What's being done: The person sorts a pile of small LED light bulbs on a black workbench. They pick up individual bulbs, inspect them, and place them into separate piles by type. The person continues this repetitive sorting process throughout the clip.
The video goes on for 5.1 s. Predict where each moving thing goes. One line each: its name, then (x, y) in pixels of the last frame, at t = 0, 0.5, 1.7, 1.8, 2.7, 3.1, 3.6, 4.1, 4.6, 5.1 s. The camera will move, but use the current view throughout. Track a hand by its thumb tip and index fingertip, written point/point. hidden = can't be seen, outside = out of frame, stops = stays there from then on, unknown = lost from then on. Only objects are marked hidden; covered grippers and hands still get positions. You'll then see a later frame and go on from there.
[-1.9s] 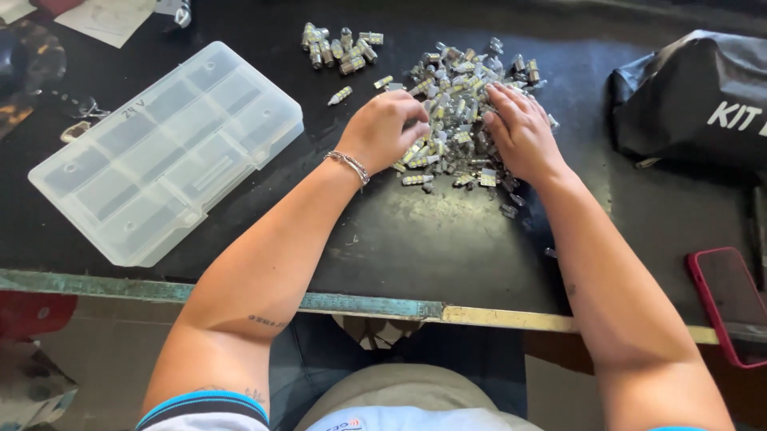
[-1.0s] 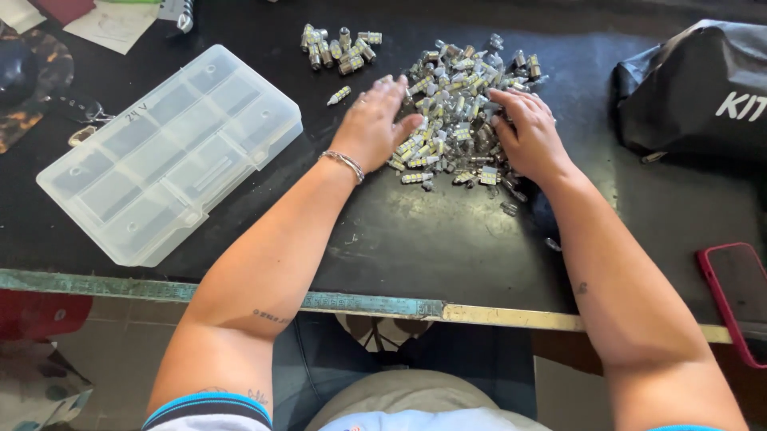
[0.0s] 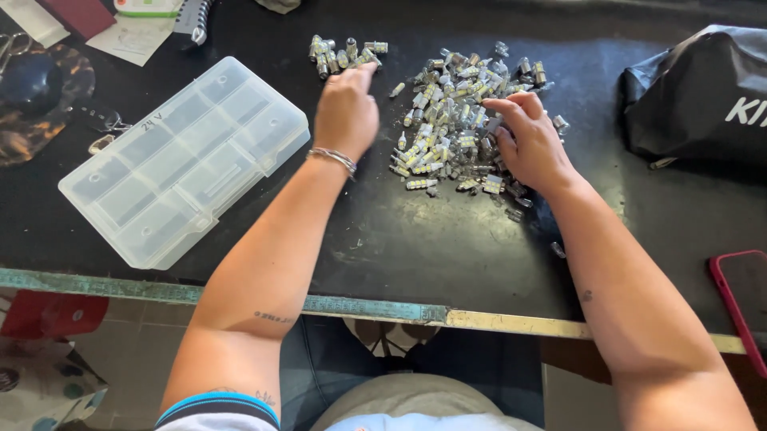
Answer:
tiny clear glass bulb: (557, 249) (557, 249) (557, 249) (557, 249) (557, 249) (551, 303) (515, 160) (566, 128) hidden hidden
LED bulb with metal base: hidden (510, 118) (524, 119) (493, 126) hidden hidden (343, 82) stops
LED bulb with metal base: hidden hidden hidden hidden hidden hidden hidden hidden (542, 124) (498, 148)
left hand: (361, 98)/(375, 65) (401, 103)/(396, 66) (476, 156)/(476, 107) (479, 161)/(478, 114) (336, 86)/(343, 88) (380, 84)/(379, 67) (416, 108)/(425, 94) (453, 122)/(456, 106) (475, 157)/(478, 139) (482, 174)/(478, 139)
right hand: (502, 130)/(488, 103) (509, 110)/(511, 92) (521, 96)/(532, 89) (490, 122)/(500, 113) (530, 303)/(518, 267) (535, 327)/(532, 313) (504, 168)/(512, 160) (551, 146)/(550, 131) (537, 134)/(549, 116) (494, 154)/(510, 139)

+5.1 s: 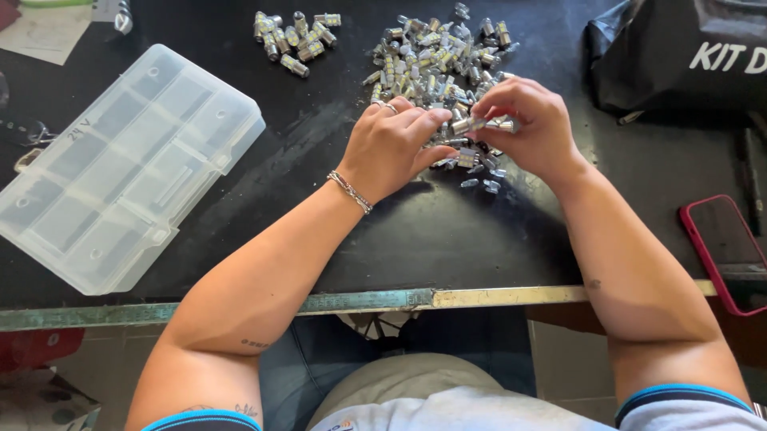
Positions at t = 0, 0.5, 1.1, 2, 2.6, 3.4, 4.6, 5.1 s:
LED bulb with metal base: (467, 125) (336, 51) (316, 63) (289, 80) stops
LED bulb with metal base: hidden hidden hidden (476, 88) (529, 88) (493, 105) (499, 124) (502, 122)
LED bulb with metal base: hidden hidden hidden hidden hidden hidden (412, 58) (393, 39)
left hand: (454, 153)/(446, 116) (327, 48)/(317, 58) (318, 63)/(334, 29) (351, 75)/(355, 48) (414, 121)/(413, 107) (434, 153)/(443, 129) (406, 74)/(425, 70) (387, 54)/(415, 62)
right hand: (464, 131)/(479, 114) (474, 116)/(480, 98) (524, 57)/(525, 44) (477, 100)/(487, 69) (530, 81)/(537, 70) (491, 114)/(493, 97) (495, 132)/(488, 121) (492, 130)/(490, 122)

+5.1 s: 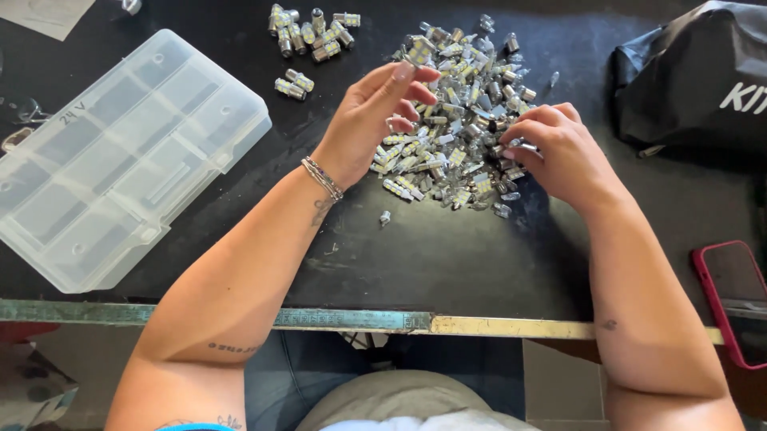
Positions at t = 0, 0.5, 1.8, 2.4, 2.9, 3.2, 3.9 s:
pile of small LED bulbs: (458, 122) (458, 122) (458, 122) (458, 122) (470, 123) (468, 128) (463, 146)
LED bulb with metal base: (417, 55) (470, 137) hidden (318, 75) stops
left hand: (408, 71)/(437, 80) (464, 150)/(466, 140) (298, 53)/(303, 63) (414, 103)/(398, 58) outside (517, 24)/(509, 59) (457, 59)/(445, 47)
right hand: (506, 153)/(506, 145) (473, 168)/(482, 145) (490, 155)/(488, 155) (534, 102)/(541, 75) (517, 118)/(515, 91) (535, 102)/(537, 78) (544, 95)/(533, 84)

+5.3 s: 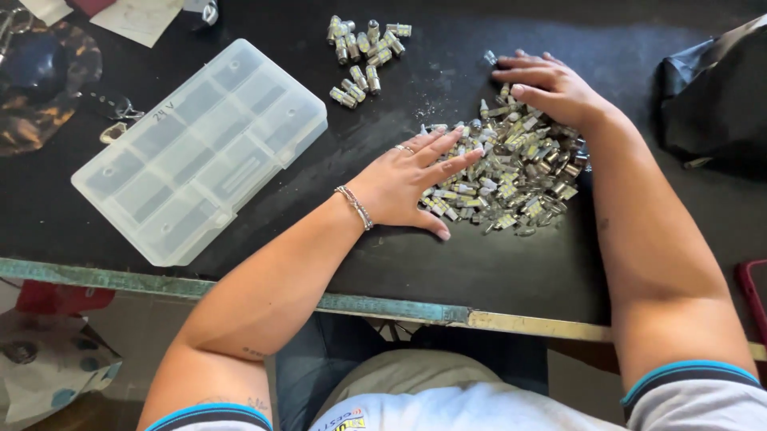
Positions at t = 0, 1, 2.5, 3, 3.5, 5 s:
glass bulb with metal base: hidden hidden (479, 186) (614, 97) (604, 106) (602, 110)
left hand: (447, 238)/(478, 153) (453, 189)/(448, 134) (472, 180)/(488, 175) (460, 169)/(471, 150) (445, 154)/(461, 141) (435, 145)/(448, 135)
right hand: (513, 91)/(493, 75) (492, 171)/(475, 128) (478, 202)/(483, 186) (605, 106)/(621, 102) (599, 105)/(608, 89) (616, 111)/(622, 102)

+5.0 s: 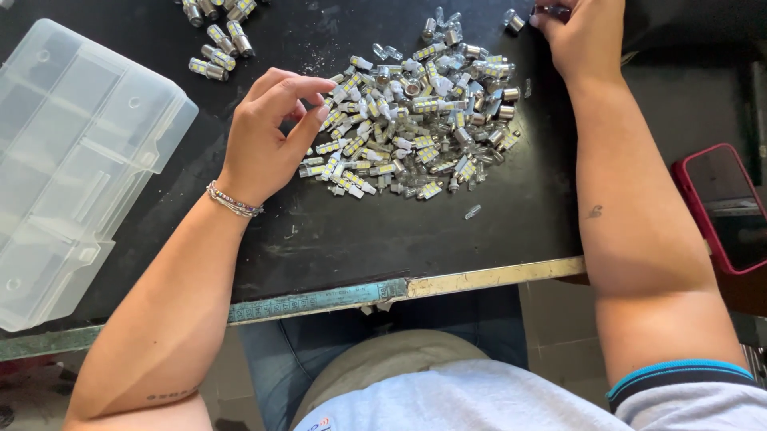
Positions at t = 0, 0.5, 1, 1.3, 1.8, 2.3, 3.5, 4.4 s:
glass bulb with metal base: (549, 11) (529, 9) stops
glass bulb with metal base: hidden hidden (505, 69) (510, 63) (522, 53) (551, 11) (544, 9) (544, 9)
glass bulb with metal base: hidden hidden hidden hidden hidden hidden (456, 109) (567, 18)
left hand: (322, 105)/(332, 89) (324, 105)/(335, 89) (323, 104)/(333, 88) (322, 103)/(334, 86) (321, 101)/(331, 87) (326, 103)/(336, 89) (340, 116)/(349, 99) (418, 91)/(424, 87)
right hand: (533, 20)/(537, 7) (527, 13)/(536, 2) (502, 23)/(509, 12) (514, 62)/(512, 53) (536, 64)/(530, 48) (550, 9)/(569, 2) (470, 102)/(455, 85) (567, 16)/(564, 2)

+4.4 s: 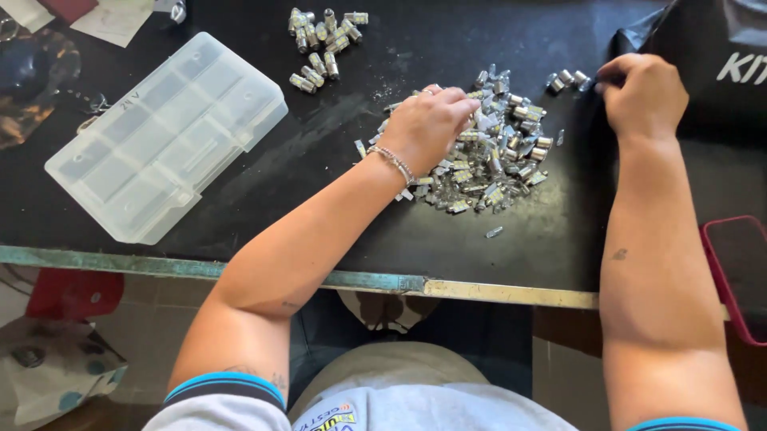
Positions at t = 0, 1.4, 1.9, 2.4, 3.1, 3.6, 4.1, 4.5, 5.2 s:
glass bulb with metal base: (600, 86) hidden hidden (583, 72) stops
glass bulb with metal base: hidden (431, 100) (435, 105) (444, 121) (580, 67) stops
glass bulb with metal base: hidden (535, 117) (527, 118) (457, 121) hidden hidden hidden hidden hidden
glass bulb with metal base: hidden hidden hidden hidden hidden hidden (503, 122) (568, 49) (612, 73)
left hand: (460, 122)/(466, 121) (424, 113)/(427, 92) (427, 118)/(430, 100) (441, 125)/(445, 99) (438, 123)/(441, 110) (440, 126)/(440, 90) (443, 125)/(450, 97) (442, 125)/(449, 108) (423, 126)/(438, 107)
right hand: (601, 85)/(600, 73) (541, 131)/(545, 105) (533, 137)/(533, 106) (446, 149)/(447, 129) (579, 63)/(577, 55) (500, 94)/(508, 72) (505, 128)/(500, 104) (576, 61)/(574, 45) (613, 72)/(622, 61)

